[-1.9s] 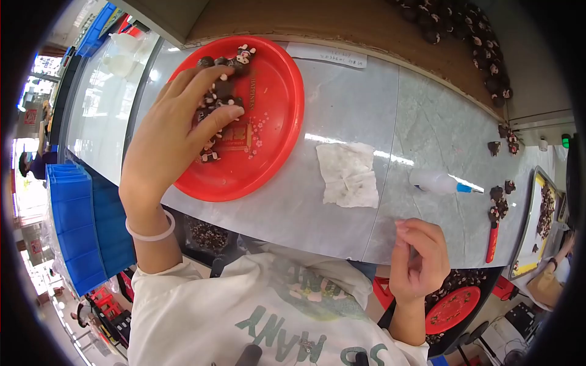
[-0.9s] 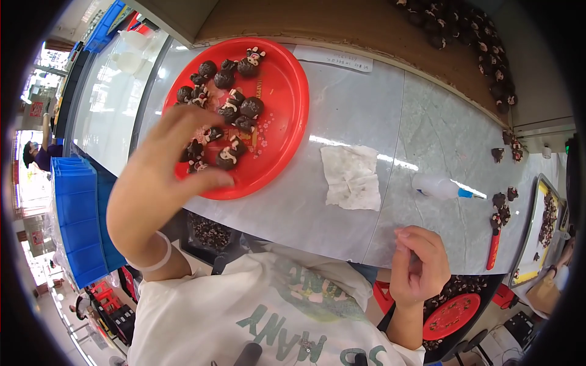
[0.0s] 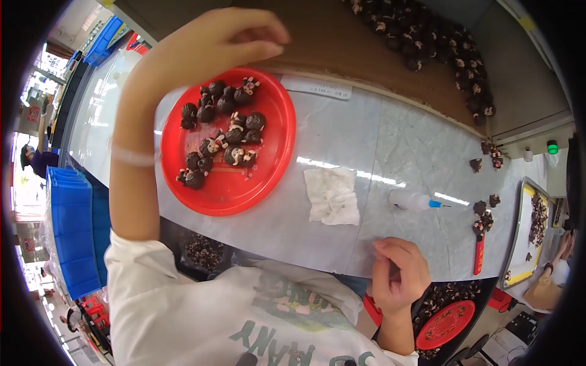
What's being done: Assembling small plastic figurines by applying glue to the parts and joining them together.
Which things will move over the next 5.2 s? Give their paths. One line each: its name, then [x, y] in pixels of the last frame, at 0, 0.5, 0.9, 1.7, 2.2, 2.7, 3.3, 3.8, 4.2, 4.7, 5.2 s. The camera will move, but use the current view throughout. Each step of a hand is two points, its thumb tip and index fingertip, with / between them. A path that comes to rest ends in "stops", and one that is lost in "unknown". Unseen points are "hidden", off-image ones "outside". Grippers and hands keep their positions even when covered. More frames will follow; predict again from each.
glue bottle with blue nozzle: [414, 201] [414, 201] [414, 201] [413, 204] [428, 235] [441, 246] [428, 245] [425, 253] [419, 276] [442, 253] [406, 209]
brown figurine head: hidden hidden [372, 31] [305, 168] [349, 240] [355, 237] [355, 237] [354, 237] [355, 242] [353, 240] [348, 239]
left hand: [271, 49]/[278, 38] [379, 32]/[385, 23] [376, 39]/[380, 26] [307, 199]/[320, 155] [350, 258]/[353, 222] [356, 258]/[366, 222] [363, 262]/[362, 215] [363, 268]/[361, 220] [365, 272]/[365, 227] [363, 268]/[361, 228] [351, 260]/[359, 225]
right hand: [387, 250]/[384, 246] [382, 257]/[385, 248] [384, 252]/[385, 248] [406, 212]/[423, 191] [433, 240]/[433, 217] [463, 264]/[460, 222] [452, 256]/[449, 223] [434, 280]/[446, 236] [439, 272]/[462, 230] [450, 273]/[468, 231] [404, 225]/[415, 201]

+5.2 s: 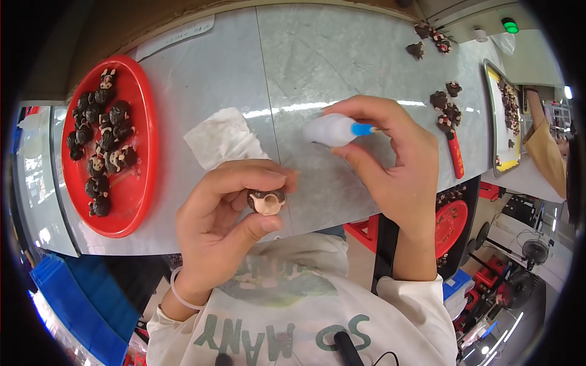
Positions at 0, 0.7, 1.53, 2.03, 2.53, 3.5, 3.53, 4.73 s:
brown figurine head: [266, 200] [274, 204] [286, 212] [293, 234] [296, 216] hidden hidden [286, 187]
brown figurine body with red bib: hidden [411, 84] [319, 211] [316, 230] [316, 212] [313, 227] [313, 227] [296, 209]
left hand: [283, 226]/[273, 176] [285, 228]/[282, 181] [295, 241]/[286, 184] [308, 258]/[296, 210] [312, 245]/[298, 198] [317, 238]/[304, 191] [316, 238]/[301, 191] [300, 222]/[285, 158]
right hand: [344, 149]/[346, 113] [415, 91]/[412, 74] [311, 247]/[342, 198] [304, 267]/[324, 220] [309, 255]/[339, 205] [328, 213]/[343, 196] [328, 211]/[343, 194] [342, 203]/[352, 192]

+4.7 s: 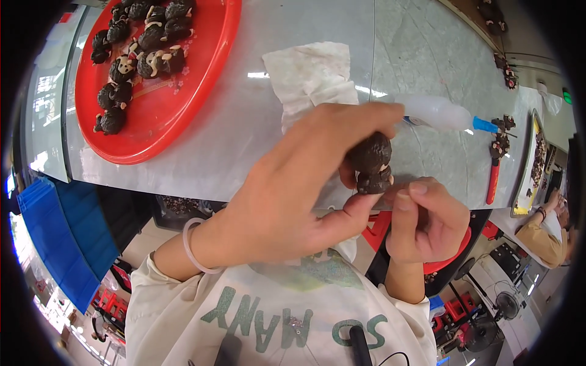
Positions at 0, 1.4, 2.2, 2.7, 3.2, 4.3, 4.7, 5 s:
glue bottle with blue nozzle: [438, 113] [438, 113] [438, 113] [438, 113] [436, 121] [490, 177] [496, 190] [489, 224]
brown figurine head: hidden hidden hidden hidden [285, 71] [370, 159] [372, 163] [372, 164]
left hand: [367, 196]/[384, 120] [119, 56]/[113, 22] outside unknown
right hand: [402, 188]/[423, 180] [400, 185]/[412, 183] [393, 193]/[405, 193] [394, 193]/[406, 195] [407, 143]/[422, 95] [515, 199]/[492, 129] [512, 219]/[509, 140] [488, 255]/[527, 161]

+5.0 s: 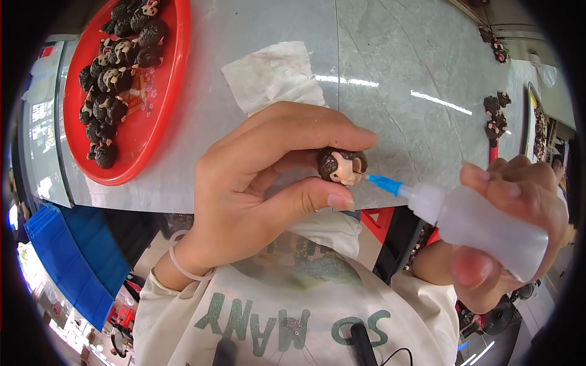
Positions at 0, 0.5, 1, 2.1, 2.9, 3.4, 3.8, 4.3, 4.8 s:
glue bottle with blue nozzle: [478, 226] [512, 157] [425, 84] stops
brown figurine head: [342, 166] [343, 164] [331, 163] [337, 165] [342, 185] [342, 185] [358, 184] [355, 184] [354, 170]
brown figurine body with red bib: hidden hidden hidden [469, 166] [378, 189] [374, 182] [380, 191] [354, 198] [371, 176]
left hand: [358, 224]/[352, 133] [362, 214]/[349, 131] [340, 198]/[346, 132] [353, 204]/[348, 125] [352, 235]/[347, 148] [349, 224]/[349, 154] [358, 208]/[362, 150] [347, 202]/[359, 149] [335, 182]/[355, 135]
right hand: [479, 259]/[524, 143] [511, 187]/[518, 125] [481, 80]/[486, 54] [485, 184]/[477, 144] [360, 216]/[401, 168] [355, 213]/[396, 169] [382, 218]/[407, 165] [381, 189]/[392, 168] [369, 206]/[397, 142]

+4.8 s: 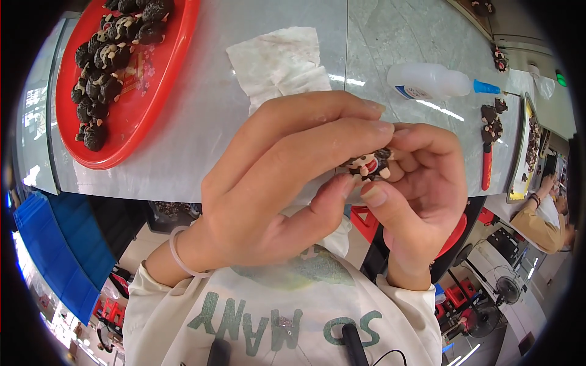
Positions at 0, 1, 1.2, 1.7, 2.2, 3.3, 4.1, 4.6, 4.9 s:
stained white tissue: [279, 68] [279, 68] [279, 68] [279, 68] [279, 68] [361, 115] [373, 173] [386, 168] [399, 154]
brown figurine head: [361, 160] [350, 152] [351, 150] [353, 152] [328, 150] [289, 110] [326, 142] [348, 158] [355, 159]
brown figurine body with red bib: [376, 167] [376, 165] [378, 163] [377, 169] [345, 181] [250, 144] [303, 191] [333, 198] [345, 198]
left hand: [339, 173]/[365, 124] [324, 174]/[361, 118] [321, 170]/[359, 116] [352, 193]/[363, 117] [345, 209]/[348, 114] [139, 161]/[293, 33] [311, 280]/[313, 73] [349, 268]/[344, 111] [353, 246]/[358, 125]
right hand: [373, 198]/[402, 136] [355, 203]/[407, 151] [354, 199]/[409, 153] [356, 191]/[411, 167] [365, 186]/[424, 154] [343, 165]/[347, 144] [379, 171]/[390, 155] [368, 196]/[397, 182] [360, 198]/[379, 185]

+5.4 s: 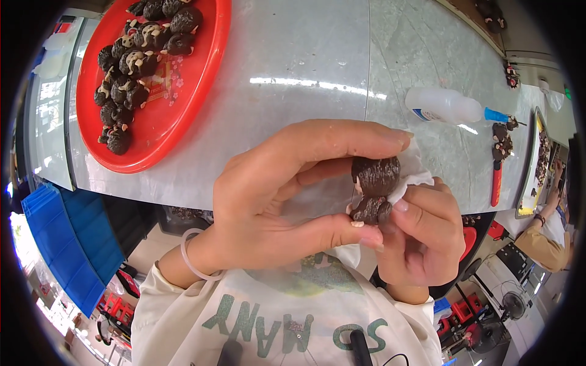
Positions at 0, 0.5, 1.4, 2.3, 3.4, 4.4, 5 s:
stained white tissue: [411, 174] [409, 164] [406, 156] [417, 152] stops
brown figurine head: [375, 175] [367, 175] [374, 178] [390, 181] [384, 180] [374, 179] [379, 200]
left hand: [367, 253]/[380, 143] [364, 231]/[375, 143] [370, 222]/[387, 150] [370, 238]/[390, 156] [371, 239]/[388, 158] [369, 241]/[383, 152] [380, 222]/[399, 172]
right hand: [375, 210]/[397, 204] [407, 191]/[420, 179] [421, 217]/[436, 182] [402, 200]/[425, 187] [404, 190]/[427, 175] [397, 177]/[414, 164] [392, 227]/[408, 202]

